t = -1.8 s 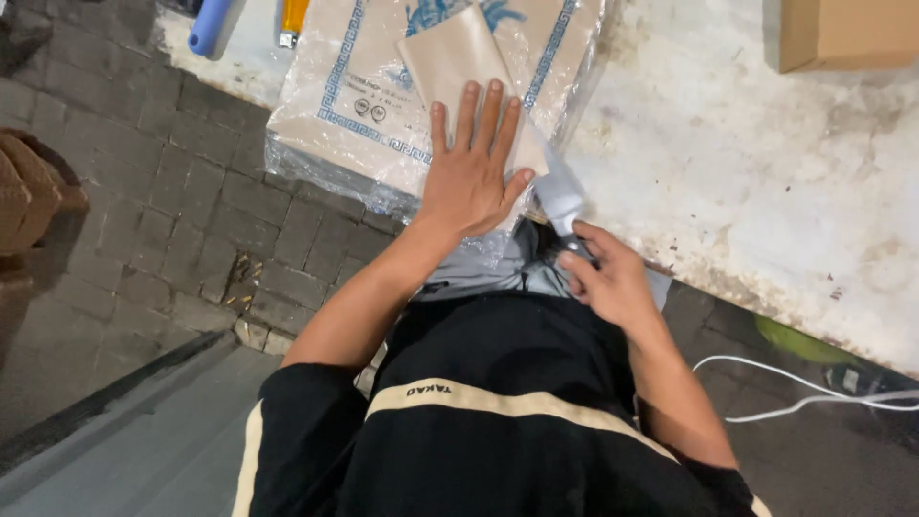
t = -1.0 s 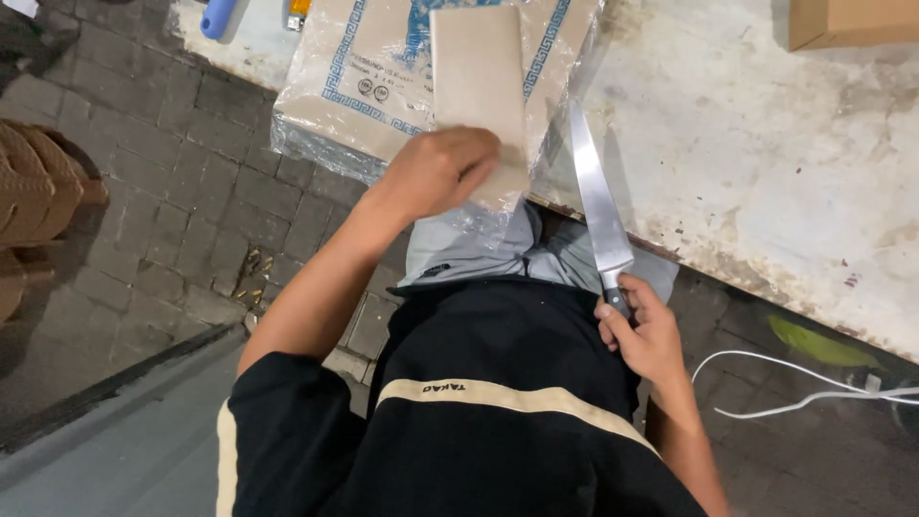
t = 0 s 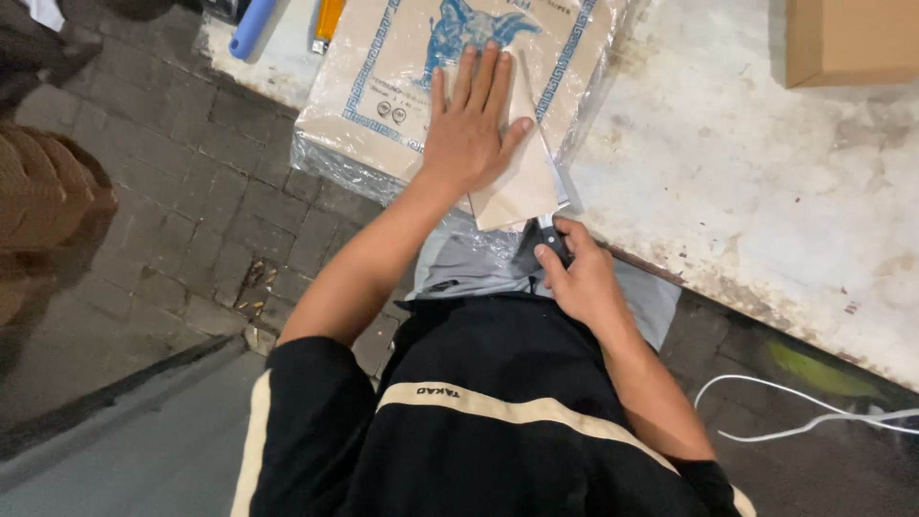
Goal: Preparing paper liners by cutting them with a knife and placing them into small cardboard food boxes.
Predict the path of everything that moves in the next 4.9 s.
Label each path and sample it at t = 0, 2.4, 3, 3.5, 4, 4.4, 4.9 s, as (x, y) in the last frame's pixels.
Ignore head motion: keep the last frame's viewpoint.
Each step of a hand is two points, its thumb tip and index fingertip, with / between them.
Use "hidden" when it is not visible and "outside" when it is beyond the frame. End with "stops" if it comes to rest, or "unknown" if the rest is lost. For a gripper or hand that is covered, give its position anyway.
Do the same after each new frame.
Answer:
black-handled kitchen knife: (544, 218) (599, 114) stops
large brown paper sheet: (510, 151) hidden outside stops
small brown paper liner: hidden (449, 166) (622, 139) (497, 82) stops
small cardboard food box: (850, 40) (850, 40) (850, 40) (837, 54) (752, 186) (745, 206) (710, 207)
right hand: (542, 249)/(552, 226) (495, 231)/(481, 223) (816, 113)/(864, 99) (803, 116)/(907, 53) (753, 250)/(847, 174) (762, 262)/(827, 178) (678, 281)/(798, 203)

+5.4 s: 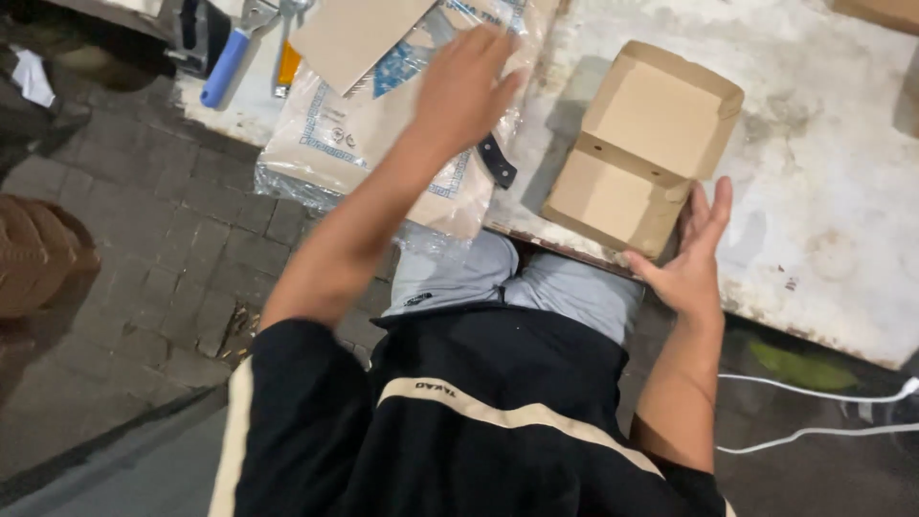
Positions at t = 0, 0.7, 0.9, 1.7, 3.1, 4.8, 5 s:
small brown paper liner: (438, 93) (489, 60) (630, 160) (636, 188) (627, 215) hidden hidden
small cardboard food box: (639, 155) (658, 127) (658, 127) (659, 141) (662, 172) hidden hidden
left hand: (522, 75)/(515, 46) (491, 143)/(489, 140) (613, 197)/(611, 196) (581, 235)/(575, 211) (564, 159)/(613, 147) (369, 187)/(359, 157) (361, 187)/(350, 158)
right hand: (630, 250)/(727, 184) (715, 237)/(730, 203) (747, 223)/(743, 182) (686, 227)/(706, 180) (635, 239)/(742, 222) outside unknown

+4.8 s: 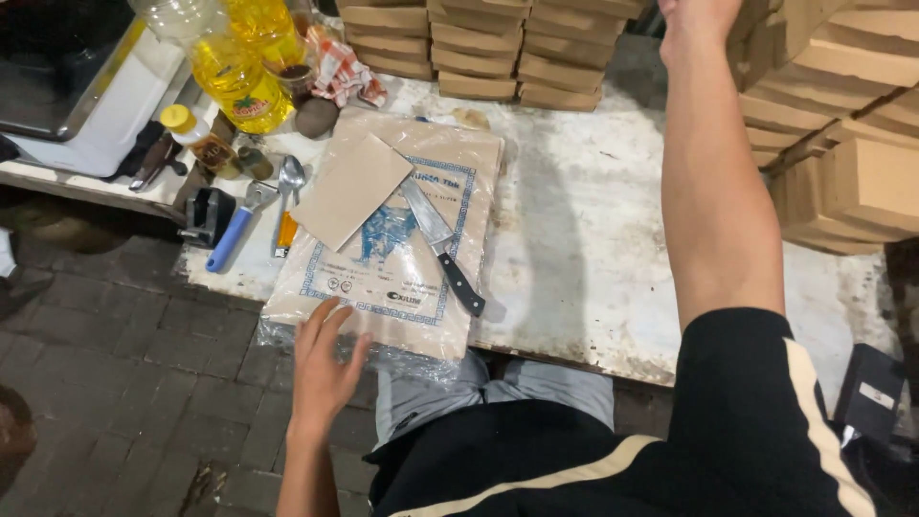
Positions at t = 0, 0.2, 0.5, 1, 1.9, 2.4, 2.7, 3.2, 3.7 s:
black-handled kitchen knife: (438, 244) (438, 244) (438, 244) (438, 244) (438, 244) (438, 244) (438, 244) (438, 244) (512, 281)
large brown paper sheet: (350, 191) (350, 191) (350, 191) (350, 191) (350, 191) (350, 191) (357, 197) (376, 250) (398, 264)
small cardboard food box: (876, 184) (876, 184) (876, 184) (913, 193) (597, 303) (580, 301) (591, 284) (621, 264) (621, 264)
left hand: (367, 336)/(355, 311) (359, 336)/(347, 313) (380, 296)/(359, 261) (448, 290)/(439, 256) (554, 370)/(588, 311) (446, 251)/(439, 218) (372, 233)/(339, 224) (410, 316)/(398, 277) (403, 308)/(401, 321)

